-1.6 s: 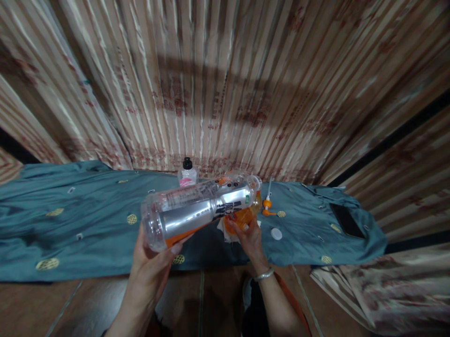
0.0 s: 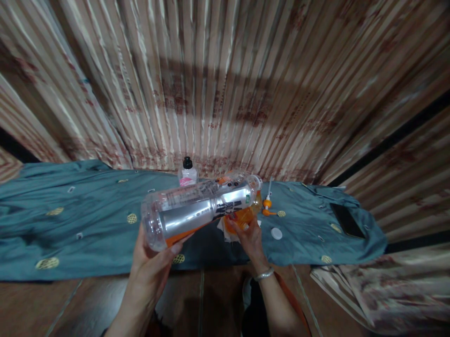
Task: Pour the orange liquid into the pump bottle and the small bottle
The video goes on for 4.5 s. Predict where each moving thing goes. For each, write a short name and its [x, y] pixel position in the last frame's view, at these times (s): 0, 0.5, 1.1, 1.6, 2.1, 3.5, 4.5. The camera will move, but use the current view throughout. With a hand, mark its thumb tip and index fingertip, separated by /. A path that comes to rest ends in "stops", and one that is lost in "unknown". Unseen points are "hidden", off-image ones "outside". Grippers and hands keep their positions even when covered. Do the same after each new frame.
left hand: [182, 236]/[162, 201] [183, 236]/[161, 200] [182, 237]/[161, 201] [183, 238]/[162, 201] [182, 237]/[161, 201] [182, 237]/[161, 202] [173, 220]/[172, 207]

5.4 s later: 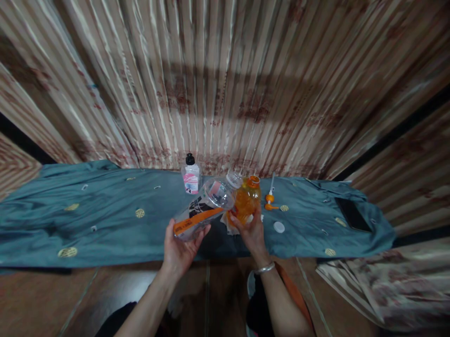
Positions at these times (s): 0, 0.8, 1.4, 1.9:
large clear bottle with silver and orange label: [205, 207] [193, 211] [171, 197] [171, 201]
left hand: [179, 218]/[192, 214] [170, 223]/[183, 219] [161, 219]/[164, 214] [167, 227]/[167, 223]

